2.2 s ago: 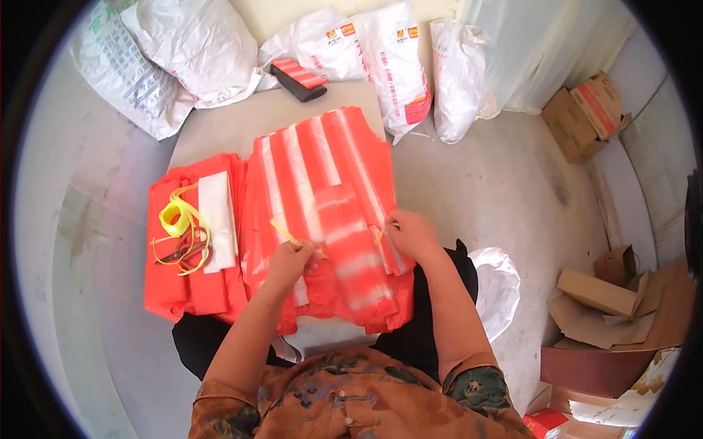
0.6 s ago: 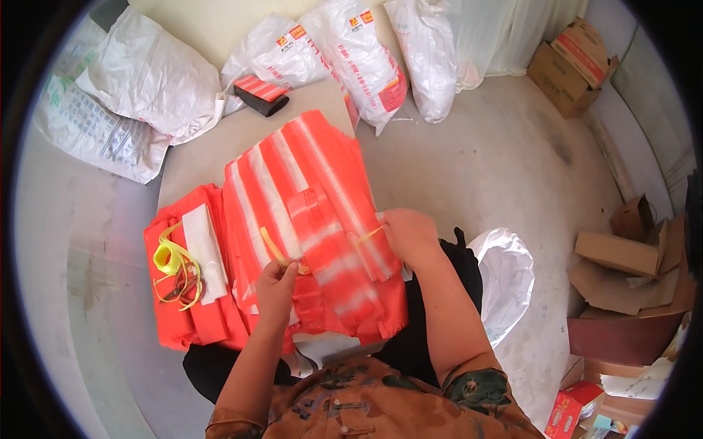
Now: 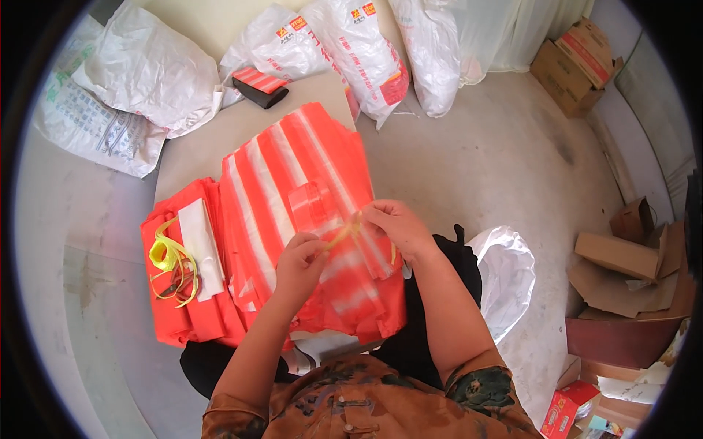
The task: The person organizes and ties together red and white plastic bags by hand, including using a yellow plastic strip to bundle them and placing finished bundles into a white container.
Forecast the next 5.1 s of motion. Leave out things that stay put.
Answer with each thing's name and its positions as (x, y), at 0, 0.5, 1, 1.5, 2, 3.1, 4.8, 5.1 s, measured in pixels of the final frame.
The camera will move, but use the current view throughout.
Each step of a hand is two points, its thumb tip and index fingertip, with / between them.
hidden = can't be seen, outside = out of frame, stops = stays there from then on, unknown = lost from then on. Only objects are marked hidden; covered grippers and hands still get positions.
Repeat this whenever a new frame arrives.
yellow plastic tie strip: (343, 234) (331, 239) (313, 230) (304, 240) (327, 240) (326, 245) (326, 225) (340, 240)
left hand: (326, 255)/(327, 248) (341, 254)/(350, 240) (326, 242)/(324, 230) (325, 249)/(322, 238) (324, 238)/(324, 233) (317, 249)/(310, 251) (325, 251)/(321, 237) (330, 250)/(326, 244)
right hand: (364, 209)/(359, 220) (338, 238)/(333, 225) (340, 244)/(329, 229) (332, 244)/(326, 233) (335, 241)/(331, 227) (344, 240)/(353, 246) (331, 244)/(330, 241) (336, 243)/(336, 236)

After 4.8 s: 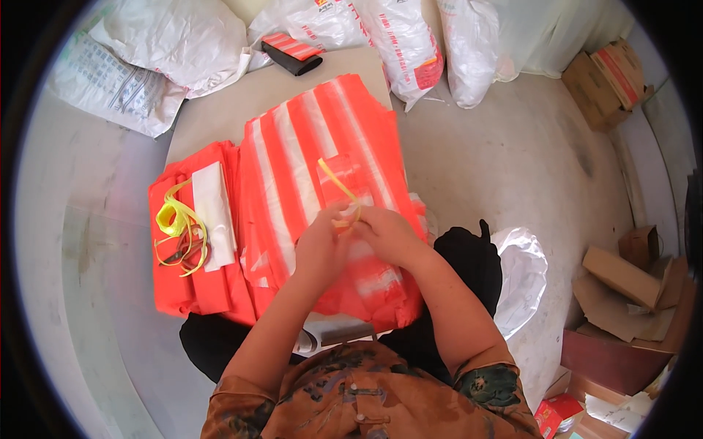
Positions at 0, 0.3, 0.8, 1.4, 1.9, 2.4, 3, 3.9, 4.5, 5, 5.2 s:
folded bundle of red and white striped bags: (359, 228) (359, 228) (359, 228) (359, 228) (359, 228) (356, 235) (372, 239) (338, 280) (365, 278) (501, 278) (506, 295)
yellow plastic tie strip: (353, 204) (365, 221) (351, 209) (354, 220) (354, 230) (354, 229) (373, 230) (345, 273) (359, 268) (499, 265) (505, 288)
left hand: (350, 231)/(346, 217) (353, 230)/(350, 224) (348, 232)/(347, 232) (349, 225)/(350, 228) (327, 217)/(323, 214) (352, 261)/(340, 235) (332, 256)/(353, 244) (336, 280)/(350, 276) (355, 298)/(359, 283) (415, 356)/(429, 324) (397, 348)/(410, 324)
right hand: (356, 225)/(354, 221) (360, 224)/(361, 217) (360, 226)/(353, 220) (359, 235)/(354, 229) (374, 242)/(371, 242) (373, 233)/(376, 205) (390, 237)/(395, 207) (358, 273)/(358, 253) (367, 273)/(371, 258) (478, 298)/(496, 269) (487, 306)/(497, 287)

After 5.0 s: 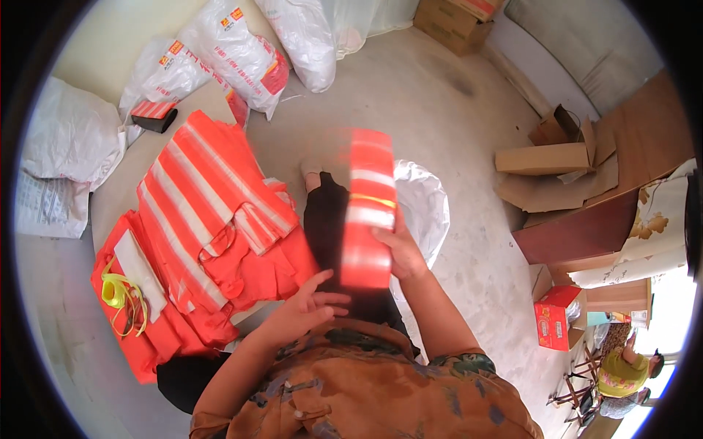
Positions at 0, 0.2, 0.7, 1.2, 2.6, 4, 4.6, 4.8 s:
folded bundle of red and white striped bags: (370, 206) (401, 225) (394, 230) (394, 243) hidden hidden hidden hidden
yellow plastic tie strip: (372, 200) (403, 219) (395, 225) (394, 246) hidden hidden hidden hidden
left hand: (330, 311)/(334, 279) (315, 313)/(321, 288) (290, 309)/(299, 300) (289, 309)/(301, 301) (198, 310)/(200, 291) (197, 293)/(190, 276) stops
right hand: (365, 236)/(376, 205) (393, 242)/(398, 223) (393, 247)/(399, 241) (387, 273)/(390, 270) (301, 208)/(293, 187) (225, 269)/(205, 268) (226, 259)/(215, 250) (224, 232)/(222, 241)

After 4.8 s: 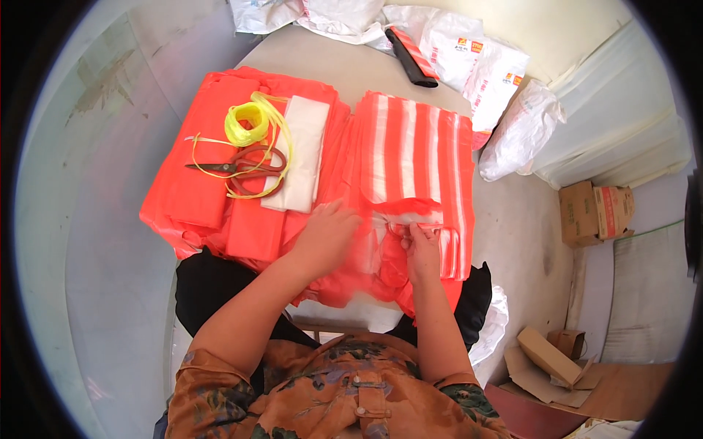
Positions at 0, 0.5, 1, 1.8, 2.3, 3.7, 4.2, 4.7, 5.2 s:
left hand: (346, 240)/(357, 221) (359, 237)/(368, 228) (352, 200)/(356, 186) (387, 215)/(396, 214) (375, 219)/(383, 234) (361, 225)/(385, 216) (358, 213)/(376, 200) (347, 208)/(363, 196) (339, 225)/(354, 217)
right hand: (412, 223)/(405, 227) (390, 228)/(385, 225) (447, 200)/(433, 196) (442, 206)/(428, 201) (389, 255)/(385, 229) (406, 236)/(392, 225) (441, 221)/(429, 207) (462, 232)/(452, 216) (437, 241)/(433, 230)

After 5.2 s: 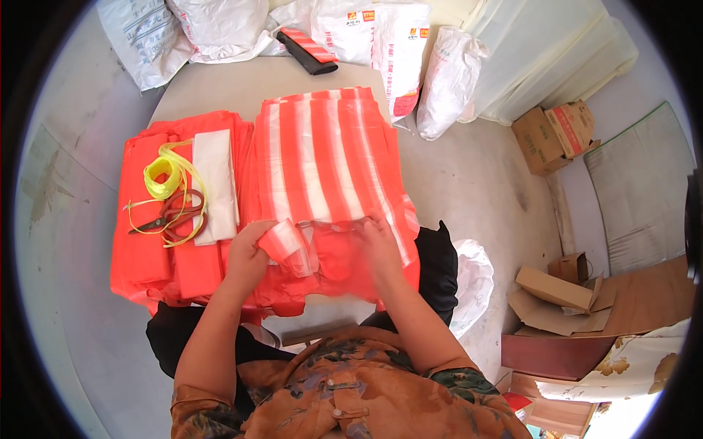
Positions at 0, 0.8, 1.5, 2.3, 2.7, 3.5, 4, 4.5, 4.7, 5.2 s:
sheaf of red and white striped plastic bags: (327, 165) (325, 162) (328, 164) (323, 181) (321, 177) stops
left hand: (267, 239)/(279, 227) (268, 208)/(274, 196) (269, 213)/(279, 199) (275, 256)/(293, 241) (279, 252)/(297, 239) (294, 242)/(300, 231) (297, 241)/(299, 233) (303, 242)/(304, 233) (298, 234)/(297, 211) (295, 228)/(293, 210)
right hand: (373, 220)/(369, 209) (398, 191)/(406, 178) (403, 235)/(408, 208) (402, 226)/(396, 219) (339, 211)/(339, 213) (332, 224)/(330, 210) (338, 220)/(332, 207) (317, 238)/(313, 212) (333, 219)/(334, 205) (344, 218)/(345, 201)

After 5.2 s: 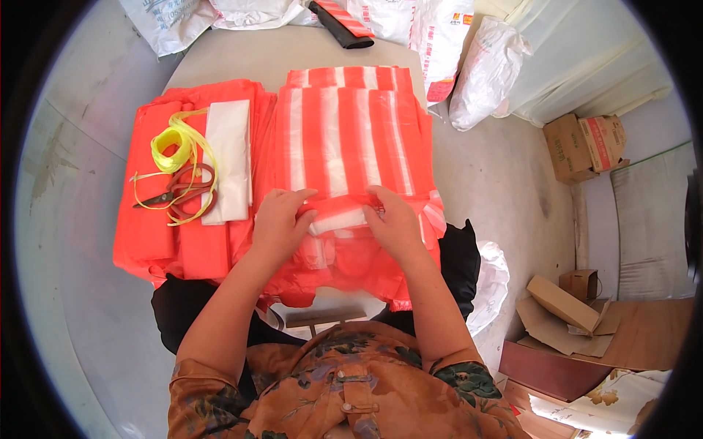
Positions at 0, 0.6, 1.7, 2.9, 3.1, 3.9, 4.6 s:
sheaf of red and white striped plastic bags: (349, 156) (350, 157) (351, 155) (349, 199) (349, 198) (362, 212) (363, 212)
left hand: (313, 214)/(312, 194) (326, 237)/(340, 213) (315, 228)/(328, 204) (297, 231)/(292, 227) (313, 247)/(320, 225) (301, 224)/(299, 207) (296, 213)/(290, 198)
right hand: (367, 208)/(371, 189) (378, 229)/(362, 215) (391, 217)/(373, 202) (404, 254)/(392, 235) (403, 248)/(389, 231) (416, 238)/(412, 236) (428, 230)/(432, 215)

